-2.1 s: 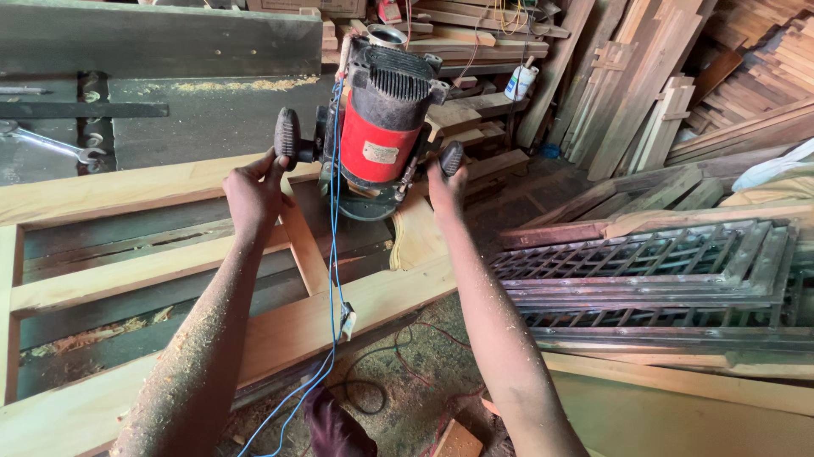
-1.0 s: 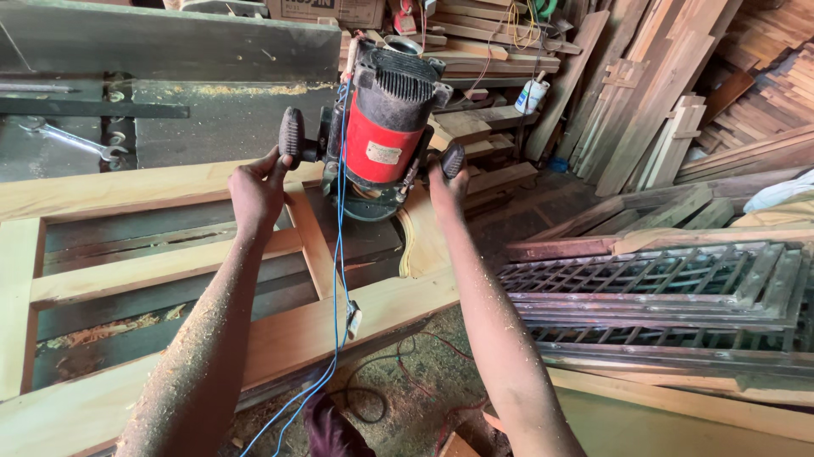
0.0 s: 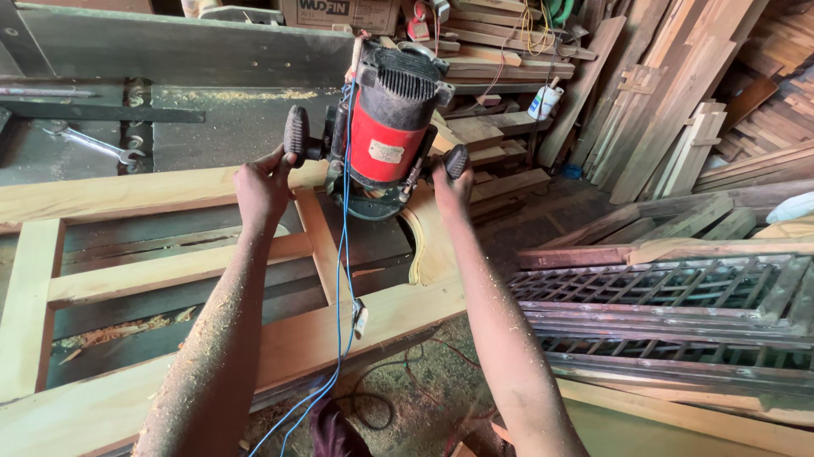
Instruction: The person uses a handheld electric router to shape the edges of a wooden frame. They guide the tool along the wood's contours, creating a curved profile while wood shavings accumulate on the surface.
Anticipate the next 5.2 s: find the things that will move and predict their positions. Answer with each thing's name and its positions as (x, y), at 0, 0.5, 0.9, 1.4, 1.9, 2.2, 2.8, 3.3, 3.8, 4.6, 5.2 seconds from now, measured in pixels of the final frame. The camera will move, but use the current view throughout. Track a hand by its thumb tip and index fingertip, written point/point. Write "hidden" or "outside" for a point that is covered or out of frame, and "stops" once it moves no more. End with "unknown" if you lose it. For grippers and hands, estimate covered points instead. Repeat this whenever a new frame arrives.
red and black electric router: (385, 131) (385, 129) (385, 126) (388, 127) (390, 125) (388, 123) (384, 124) (384, 124) (391, 127) (399, 139) (411, 144)
left hand: (295, 154)/(287, 139) (294, 152)/(285, 139) (293, 154)/(282, 139) (296, 165)/(292, 157) (303, 169)/(289, 167) (298, 162)/(290, 166) (290, 151)/(282, 134) (295, 150)/(281, 128) (297, 153)/(287, 139) (309, 167)/(297, 159) (314, 181)/(306, 176)
right hand: (436, 161)/(443, 160) (435, 159)/(440, 161) (436, 157)/(446, 158) (433, 147)/(440, 148) (432, 138)/(436, 137) (435, 138)/(443, 136) (440, 140)/(444, 147) (443, 140)/(449, 149) (447, 141)/(453, 147) (453, 142)/(458, 149) (463, 144)/(482, 144)

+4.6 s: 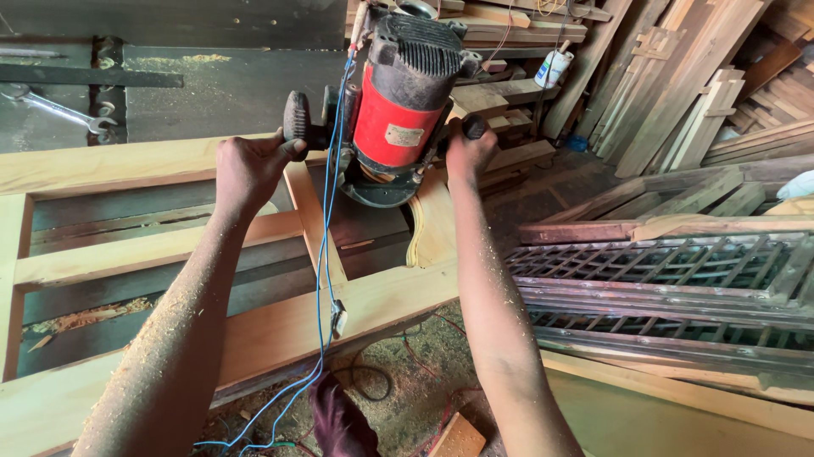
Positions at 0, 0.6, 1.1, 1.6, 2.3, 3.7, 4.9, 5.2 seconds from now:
red and black electric router: (398, 114) (410, 121) (416, 126) (422, 134) (426, 140) (436, 152) (453, 160) (447, 166)
left hand: (301, 144)/(289, 136) (306, 159)/(298, 154) (312, 166)/(307, 156) (313, 175)/(308, 160) (314, 178)/(309, 161) (315, 183)/(310, 177) (328, 189)/(325, 175) (323, 191)/(321, 179)
right hand: (456, 119)/(461, 127) (465, 122)/(485, 121) (464, 128)/(469, 139) (469, 131)/(471, 144) (476, 139)/(478, 145) (486, 153)/(486, 158) (511, 163)/(532, 160) (505, 165)/(522, 161)

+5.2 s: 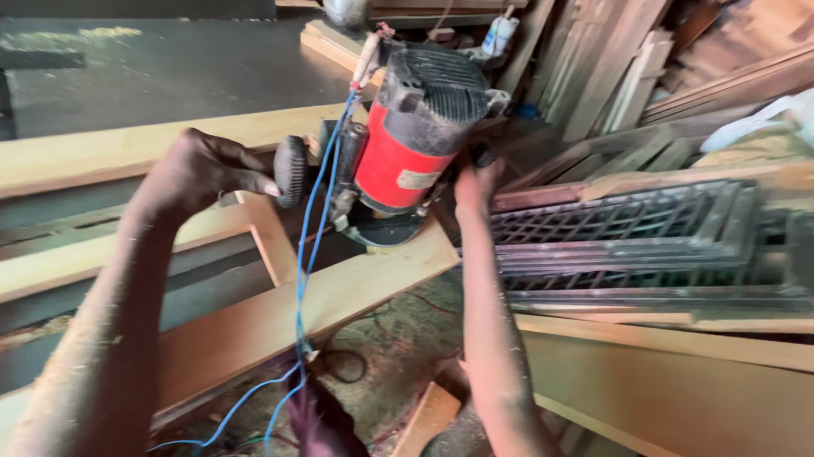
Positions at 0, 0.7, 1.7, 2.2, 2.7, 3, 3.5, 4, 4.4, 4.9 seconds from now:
red and black electric router: (407, 155) (404, 165) (398, 171) (391, 176) (391, 182) (390, 187) (392, 193) (387, 191) (377, 179) (374, 203)
left hand: (274, 190)/(270, 177) (265, 196)/(267, 187) (257, 200)/(260, 195) (254, 200)/(243, 206) (251, 204)/(250, 204) (252, 213)/(250, 208) (257, 226)/(255, 219) (242, 218)/(247, 214) (289, 293)/(255, 206) (250, 286)/(242, 234)
right hand: (466, 150)/(483, 146) (458, 160)/(458, 160) (457, 155)/(453, 167) (475, 165)/(476, 156) (465, 171)/(475, 159) (464, 171)/(474, 159) (473, 165)/(467, 159) (467, 168)/(465, 159) (451, 164)/(453, 159) (452, 173)/(439, 167)

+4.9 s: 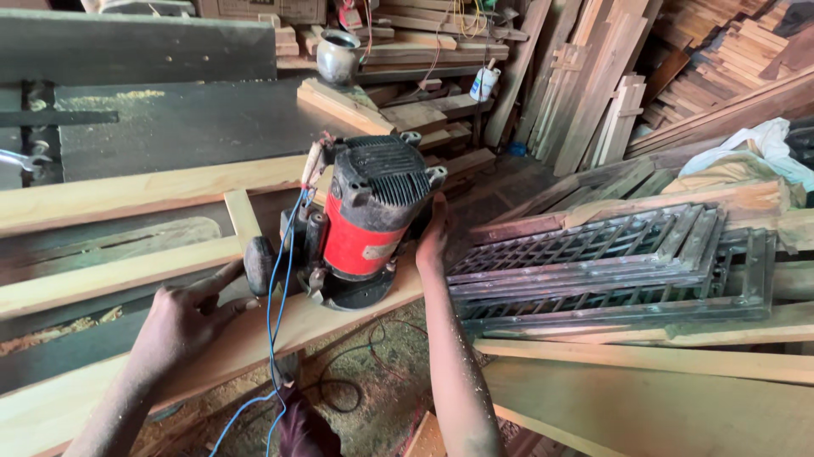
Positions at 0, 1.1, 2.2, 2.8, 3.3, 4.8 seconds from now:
red and black electric router: (366, 228) (364, 232) (362, 231) (355, 238) (353, 238) (338, 240)
left hand: (245, 307)/(240, 259) (250, 300)/(238, 266) (248, 289)/(235, 257) (246, 293)/(231, 257) (245, 288)/(225, 256) (224, 271)/(199, 276)
right hand: (444, 198)/(433, 193) (439, 197)/(426, 192) (444, 212)/(445, 205) (444, 218)/(443, 212) (443, 217)/(439, 209) (433, 215)/(427, 205)

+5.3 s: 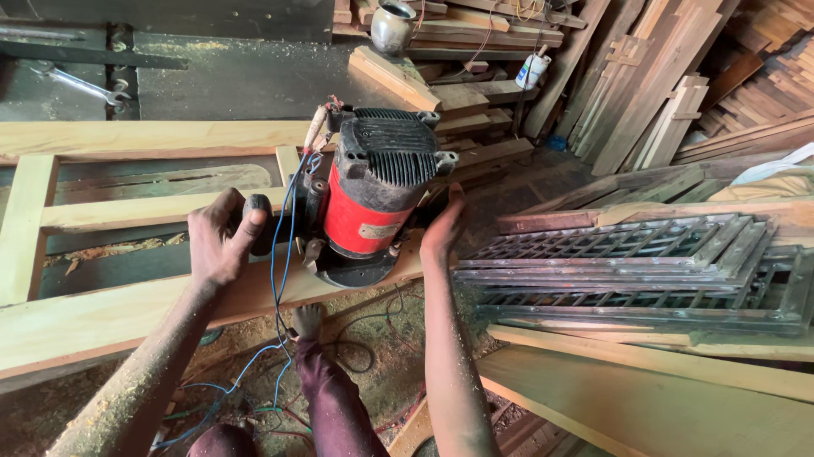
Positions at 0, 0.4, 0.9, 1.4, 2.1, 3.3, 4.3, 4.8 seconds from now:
red and black electric router: (369, 206) (365, 207) (361, 209) (357, 205) (354, 205) (346, 201) (354, 211) (346, 222)
left hand: (264, 213)/(235, 224) (257, 211)/(228, 226) (252, 208)/(223, 228) (240, 201)/(241, 223) (235, 194)/(237, 223) (224, 181)/(234, 211) (255, 160)/(268, 175) (243, 154)/(269, 171)
right hand: (459, 191)/(450, 191) (456, 190)/(443, 194) (451, 188)/(434, 202) (450, 187)/(433, 200) (445, 188)/(426, 202) (437, 201)/(427, 198) (451, 246)/(432, 249) (442, 270)/(424, 275)

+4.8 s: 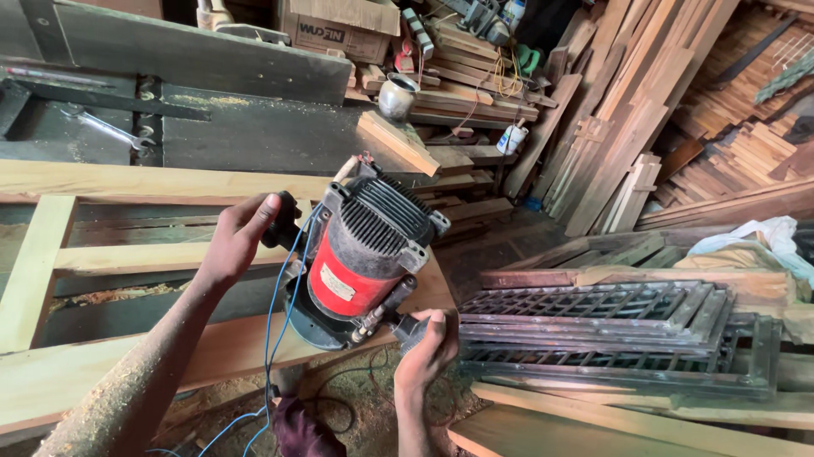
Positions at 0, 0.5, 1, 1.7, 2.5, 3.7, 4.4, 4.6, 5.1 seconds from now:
red and black electric router: (356, 264) (359, 269) (375, 267) (381, 259) (409, 252) (420, 243) (409, 244) (405, 246) (395, 247)
left hand: (273, 196)/(290, 213) (267, 201)/(268, 227) (262, 244)/(267, 231) (262, 254)/(278, 225) (290, 261)/(300, 225) (299, 261)/(309, 218) (301, 254)/(299, 221) (300, 254)/(297, 226) (288, 259)/(287, 227)
right hand: (441, 315)/(422, 319) (444, 298)/(432, 306) (466, 281)/(454, 287) (468, 274)/(463, 276) (490, 265)/(493, 265) (503, 255)/(505, 252) (491, 257)/(494, 253) (488, 257)/(490, 254) (479, 257)/(487, 256)

